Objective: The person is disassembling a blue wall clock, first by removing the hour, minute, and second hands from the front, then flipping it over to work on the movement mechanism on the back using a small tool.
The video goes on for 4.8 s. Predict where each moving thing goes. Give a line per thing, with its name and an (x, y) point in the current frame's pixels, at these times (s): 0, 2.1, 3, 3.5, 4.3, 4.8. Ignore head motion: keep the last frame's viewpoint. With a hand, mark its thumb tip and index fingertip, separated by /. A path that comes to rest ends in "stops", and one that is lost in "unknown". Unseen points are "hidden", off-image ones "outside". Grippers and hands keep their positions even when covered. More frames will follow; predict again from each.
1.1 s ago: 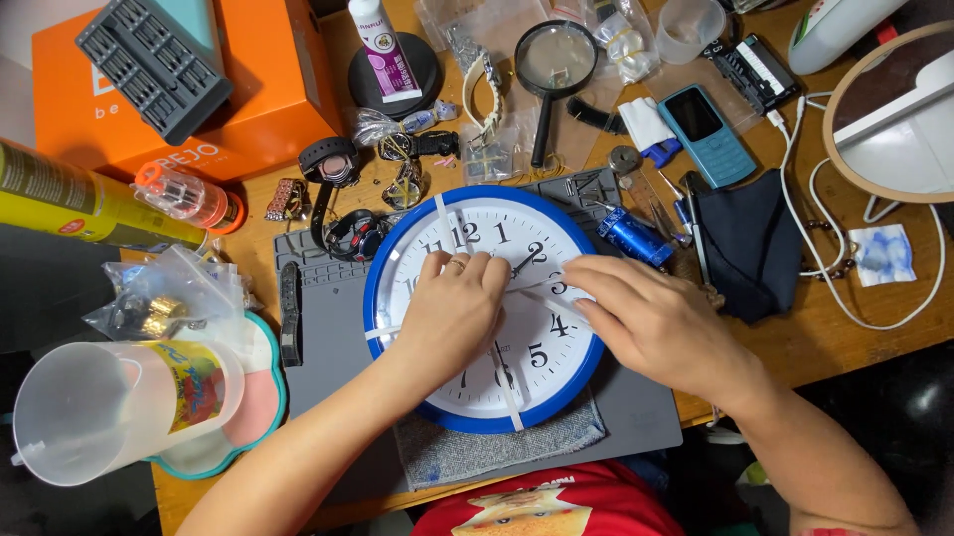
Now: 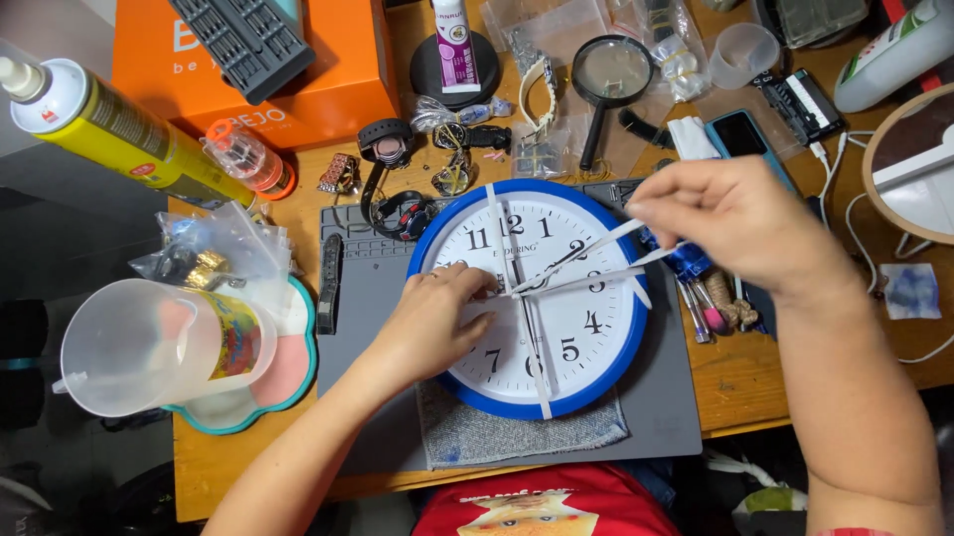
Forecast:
blue wall clock: (528, 299) (479, 311) (508, 288) (558, 252) (495, 300) (493, 306)
white elastic strap: (544, 283) (486, 302) (504, 301) (540, 281) (488, 316) (502, 311)
left hand: (489, 318)/(494, 291) (362, 294)/(396, 267) (357, 303)/(356, 276) (486, 490)/(480, 461) (491, 428)/(462, 403) (388, 293)/(402, 276)
right hand: (642, 213)/(627, 210) (869, 322)/(908, 233) (632, 424)/(601, 336) (644, 340)/(637, 269) (576, 352)/(561, 312) (608, 324)/(635, 262)

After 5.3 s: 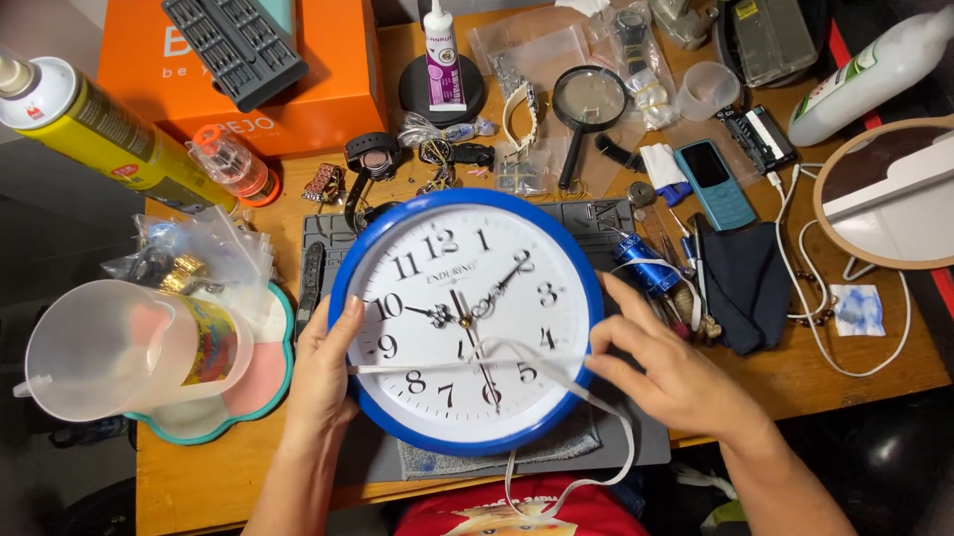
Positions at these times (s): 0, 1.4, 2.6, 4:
white elastic strap: (507, 354) (740, 315) (472, 273) (482, 274)
left hand: (350, 294)/(357, 277) (393, 269)/(386, 245) (455, 259)/(455, 244) (473, 271)/(481, 267)
right hand: (595, 370)/(591, 364) (561, 242)/(564, 231) (504, 262)/(500, 243) (501, 270)/(493, 269)

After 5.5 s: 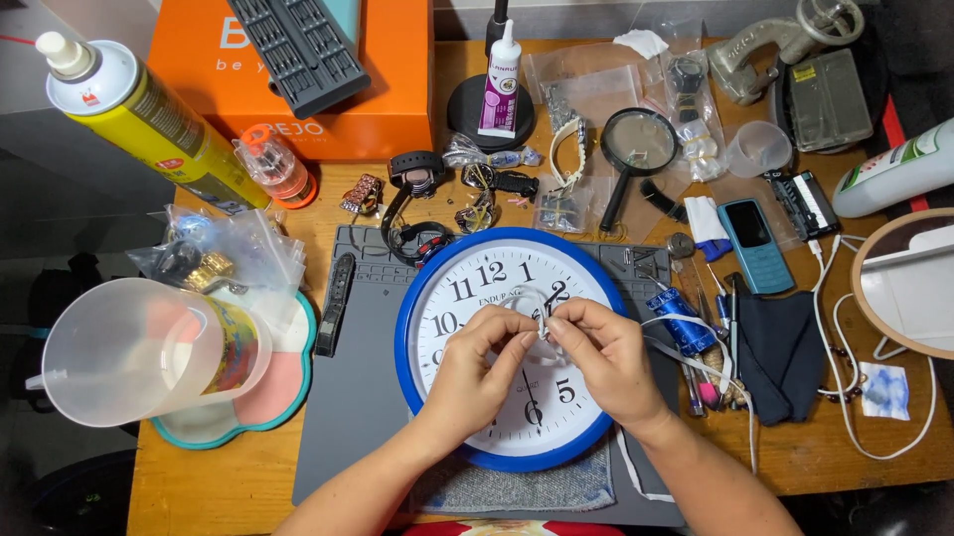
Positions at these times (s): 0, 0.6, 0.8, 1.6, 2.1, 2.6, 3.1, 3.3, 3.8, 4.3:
white elastic strap: (541, 325) (532, 325) (535, 327) (529, 335) (525, 341) (539, 352) (526, 335) (525, 336) (521, 334) (520, 326)
left hand: (529, 333)/(538, 329) (522, 328)/(523, 337) (527, 331)/(529, 333) (523, 344)/(522, 345) (517, 344)/(517, 347) (530, 354)/(533, 349) (520, 346)/(522, 339) (518, 343)/(523, 342) (515, 340)/(515, 346) (508, 335)/(505, 343)
right hand: (554, 319)/(545, 329) (534, 331)/(533, 323) (542, 329)/(537, 326) (543, 337)/(529, 338) (538, 342)/(524, 340) (546, 350)/(548, 355) (535, 332)/(533, 335) (534, 335)/(531, 341) (532, 336)/(526, 337) (532, 335)/(524, 328)

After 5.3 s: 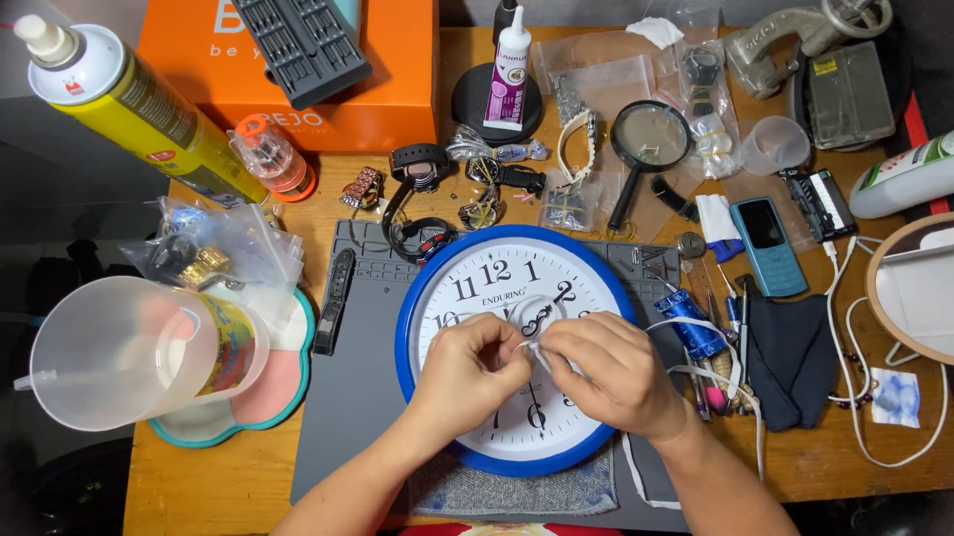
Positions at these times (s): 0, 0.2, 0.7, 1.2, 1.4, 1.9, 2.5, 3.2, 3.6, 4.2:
white elastic strap: (534, 345) (530, 347) (531, 342) (528, 341) (526, 342) (531, 322) (522, 333) (540, 336) (537, 344) (485, 395)
left hand: (519, 353)/(520, 360) (523, 355)/(521, 363) (510, 351)/(514, 354) (517, 352)/(518, 356) (518, 354)/(520, 358) (521, 332)/(503, 336) (521, 342)/(523, 356) (537, 354)/(555, 324) (518, 339)/(542, 310) (405, 373)/(399, 340)
right hand: (544, 348)/(536, 344) (539, 350)/(534, 350) (567, 351)/(569, 333) (557, 327)/(540, 323) (544, 344)/(533, 336) (567, 331)/(566, 316) (549, 340)/(548, 333) (563, 336)/(558, 317) (589, 328)/(581, 320) (549, 482)/(534, 424)

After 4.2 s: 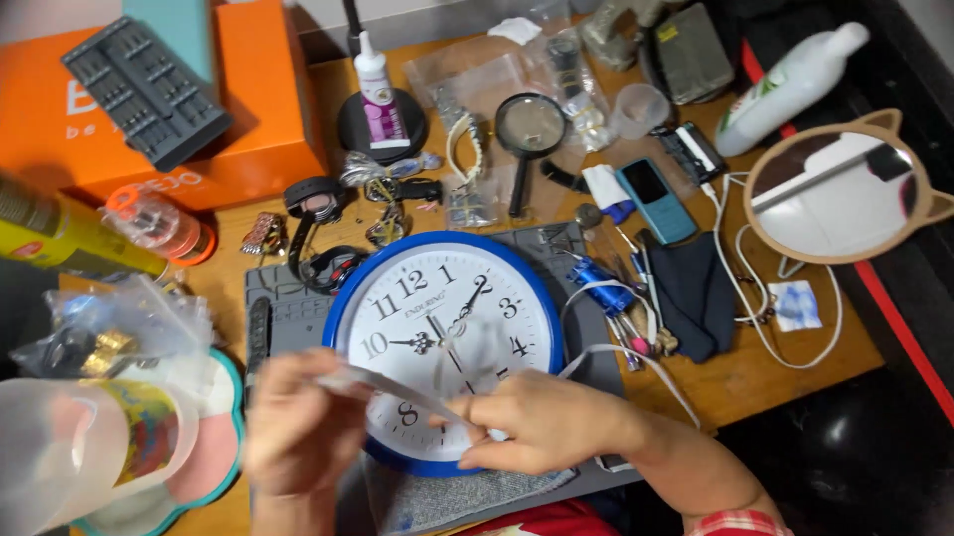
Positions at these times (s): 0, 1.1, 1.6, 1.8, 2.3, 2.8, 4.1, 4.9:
blue wall clock: (444, 350) (444, 350) (444, 350) (444, 350) (444, 350) (460, 342) (465, 418) (465, 403)
white elastic strap: (410, 396) (597, 428) (799, 186) (759, 161) (697, 122) stops
left hand: (303, 391)/(286, 361) outside (395, 491)/(409, 468) unknown
right hand: (471, 458)/(450, 408) outside (913, 151)/(873, 127) unknown

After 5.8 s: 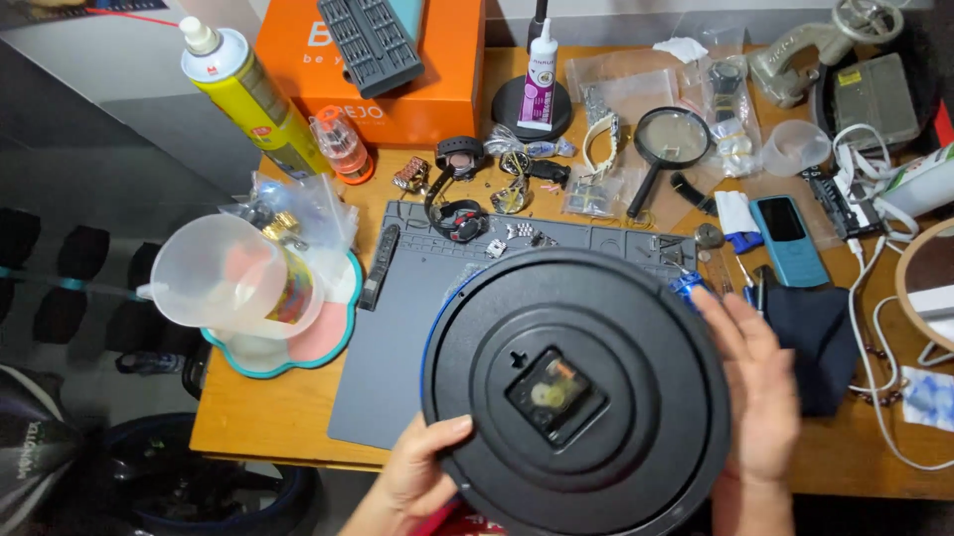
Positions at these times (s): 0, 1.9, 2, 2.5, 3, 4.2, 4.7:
blue wall clock: (574, 395) (522, 363) (523, 361) (530, 364) (525, 368) (543, 341) (543, 341)
blue metal cylindrical tool: (689, 286) (712, 277) (704, 279) (733, 194) (727, 180) (727, 170) (727, 170)
gray precision screwdriver: (762, 295) (762, 295) (762, 295) (762, 295) (762, 295) (570, 366) (574, 354)
left hand: (470, 427)/(490, 396) (463, 363)/(434, 337) (463, 361)/(436, 336) (450, 360)/(436, 338) (446, 366)/(431, 337) (570, 346)/(586, 341) (568, 339)/(582, 337)
right hand: (785, 353)/(731, 302) (700, 306)/(725, 281) (697, 300)/(726, 272) (723, 197)/(741, 172) (731, 197)/(760, 160) (621, 327)/(616, 320) (621, 301)/(618, 316)

